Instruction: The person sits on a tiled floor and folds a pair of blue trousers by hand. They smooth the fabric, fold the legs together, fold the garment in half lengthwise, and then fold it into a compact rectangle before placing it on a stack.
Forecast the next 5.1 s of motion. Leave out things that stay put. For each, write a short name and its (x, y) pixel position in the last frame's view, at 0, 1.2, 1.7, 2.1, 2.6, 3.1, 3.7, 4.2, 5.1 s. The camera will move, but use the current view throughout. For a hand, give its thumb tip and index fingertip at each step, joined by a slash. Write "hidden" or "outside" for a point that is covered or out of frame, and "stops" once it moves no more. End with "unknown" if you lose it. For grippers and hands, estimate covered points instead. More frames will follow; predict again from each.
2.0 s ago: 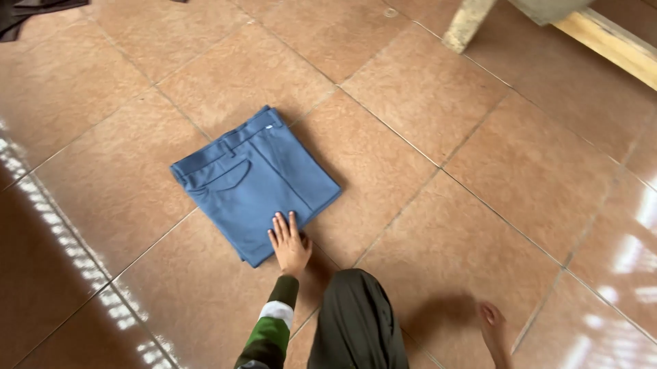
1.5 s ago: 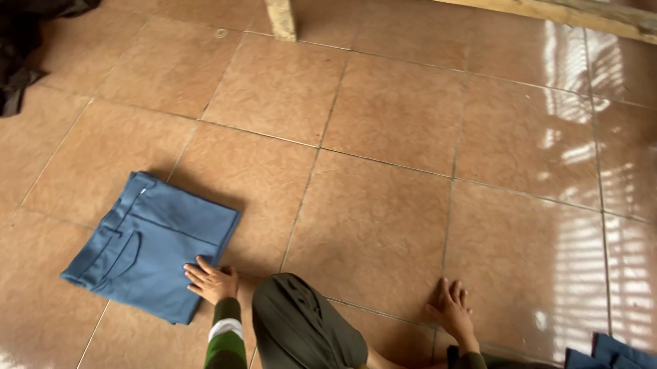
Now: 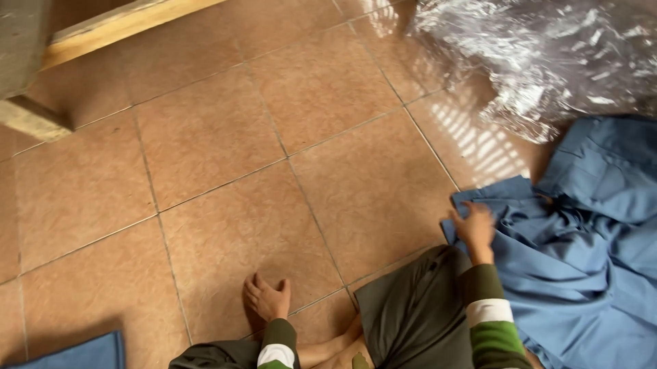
blue trousers: (544, 272) (511, 248) (425, 202) (365, 201) (334, 216) (330, 216) (320, 261) (317, 260) (298, 271)
left hand: (285, 280)/(256, 273) (398, 192)/(393, 181) (287, 147)/(278, 171) (233, 193)/(223, 206) (216, 256)/(238, 269) (295, 213)/(275, 203) (296, 324)/(289, 316) (285, 257)/(276, 242) (236, 244)/(244, 232)
right hand: (450, 211)/(462, 203) (362, 166)/(356, 171) (436, 265)/(475, 229) (434, 211)/(453, 217) (389, 190)/(388, 191) (292, 255)/(288, 251) (298, 239)/(302, 200) (316, 240)/(327, 236) (337, 266)/(319, 272)

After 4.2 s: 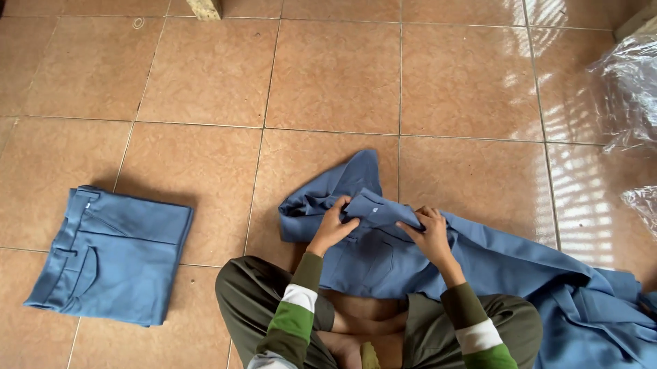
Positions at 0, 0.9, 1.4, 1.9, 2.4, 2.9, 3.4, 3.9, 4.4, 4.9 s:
blue trousers: (388, 241) (383, 244) (387, 240) (387, 237) (397, 209) (388, 191) (398, 218) (397, 206) stops
left hand: (359, 222)/(357, 205) (335, 188)/(348, 181) (319, 183)/(319, 172) (342, 191)/(356, 179) (363, 131)/(357, 160) (383, 147)/(364, 167) (359, 160)/(355, 172) (364, 173)/(358, 191) (391, 135)/(379, 150) (354, 140)/(339, 137)
right hand: (397, 224)/(408, 225) (424, 259)/(407, 255) (444, 258)/(437, 265) (416, 230)/(403, 232) (415, 160)/(411, 161) (390, 199)/(377, 196) (430, 219)/(427, 222) (387, 172)/(399, 160) (379, 172)/(400, 161) (398, 215)/(402, 170)

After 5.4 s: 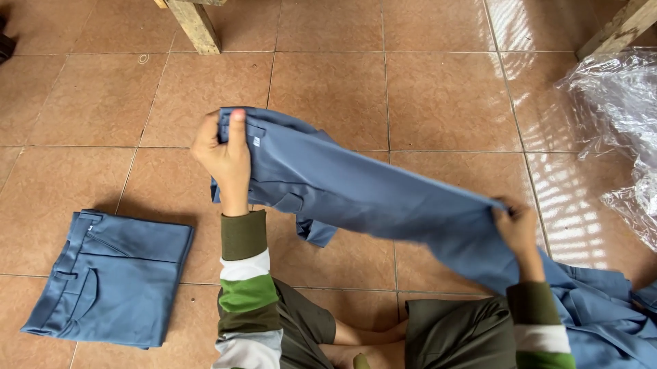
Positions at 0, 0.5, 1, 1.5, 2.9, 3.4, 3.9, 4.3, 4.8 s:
blue trousers: (370, 195) (321, 174) (377, 227) (354, 212) (383, 194) (380, 215) stops
left hand: (238, 111)/(237, 118) (204, 114)/(204, 123) (376, 188)/(362, 177) (302, 158)/(296, 153) (259, 144)/(262, 141) (331, 182)/(324, 168) (360, 218)/(334, 161) (357, 199)/(336, 196) (345, 201)/(330, 205)
right hand: (495, 209)/(490, 198) (480, 199)/(480, 191) (383, 222)/(375, 199) (386, 194)/(387, 183) (469, 154)/(479, 166) (373, 202)/(376, 185) (378, 182)/(366, 180) (368, 182)/(375, 193) (367, 184)/(377, 199)

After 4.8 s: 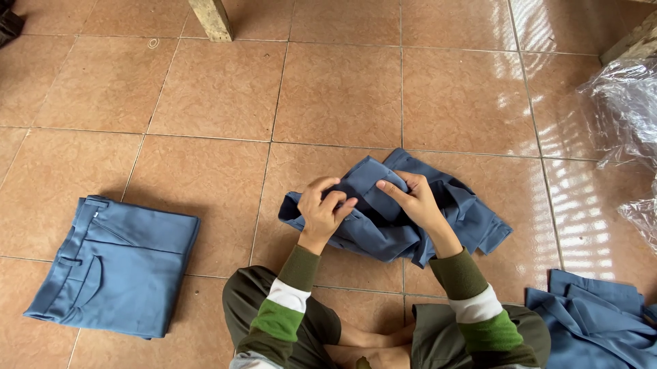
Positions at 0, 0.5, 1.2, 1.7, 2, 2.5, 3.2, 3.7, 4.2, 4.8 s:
blue trousers: (395, 213) (406, 210) (392, 213) (374, 200) (356, 179) (402, 151) (378, 184) (345, 151) (351, 161) (421, 102)
left hand: (359, 199)/(342, 202) (359, 186)/(346, 190) (330, 153)/(329, 173) (309, 115)/(310, 140) (243, 77)/(251, 105) (316, 129)/(268, 74) (267, 53)/(237, 88) (217, 13)/(198, 50) (248, 34)/(226, 66) (252, 70)/(249, 86)
right hand: (381, 182)/(391, 199) (358, 201)/(355, 187) (381, 201)/(385, 181) (383, 216)/(394, 206) (426, 203)/(432, 204) (533, 106)/(530, 120) (507, 226)/(539, 224) (442, 221)/(450, 219) (456, 203)/(461, 204) (573, 109)/(575, 99)

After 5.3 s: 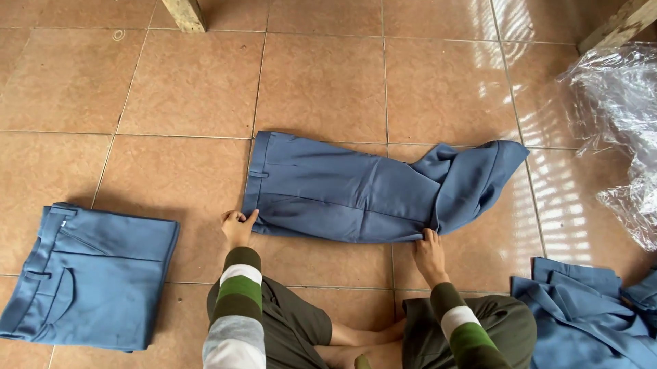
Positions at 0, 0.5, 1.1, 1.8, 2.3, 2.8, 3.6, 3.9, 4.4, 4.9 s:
blue trousers: (375, 195) (361, 182) (350, 193) (327, 196) (333, 201) (341, 195) (332, 198) (339, 202) (343, 205) (349, 208)
left hand: (257, 209)/(244, 218) (231, 203)/(216, 191) (348, 232)/(362, 221) (327, 234)/(332, 216) (314, 215)/(328, 201) (312, 231)/(322, 212) (295, 220)/(314, 224) (293, 238)/(313, 238) (318, 235)/(318, 233) (343, 246)/(336, 259)
right hand: (414, 243)/(419, 241) (393, 222)/(399, 222) (364, 244)/(372, 239) (394, 219)/(397, 205) (431, 244)/(438, 230) (458, 179)/(462, 169) (432, 227)/(441, 224) (467, 225)/(473, 211) (467, 206)/(470, 201) (470, 213)/(482, 205)

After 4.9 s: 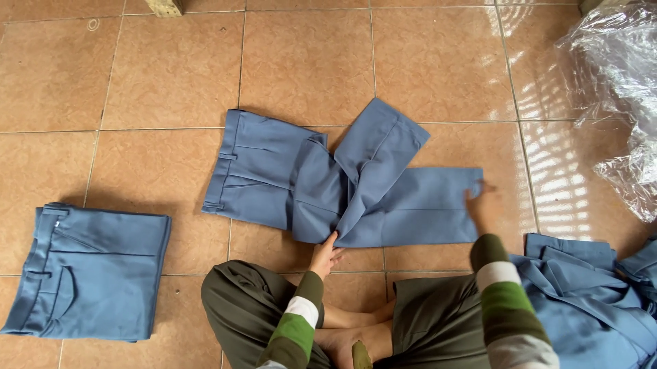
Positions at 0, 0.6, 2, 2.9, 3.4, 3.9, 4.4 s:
blue trousers: (344, 190) (347, 178) (334, 170) (319, 170) stops
left hand: (339, 229)/(333, 241) (297, 208)/(271, 193) (285, 181)/(247, 168) (350, 208)/(323, 182) (347, 207)/(324, 184) (369, 221)/(362, 197) (344, 200)/(328, 174)
right hand: (467, 189)/(480, 180) (413, 189)/(427, 171) (506, 200)/(511, 199) (472, 176)/(478, 167) (481, 166)/(494, 170) (478, 181)/(489, 183) (411, 181)/(423, 163)

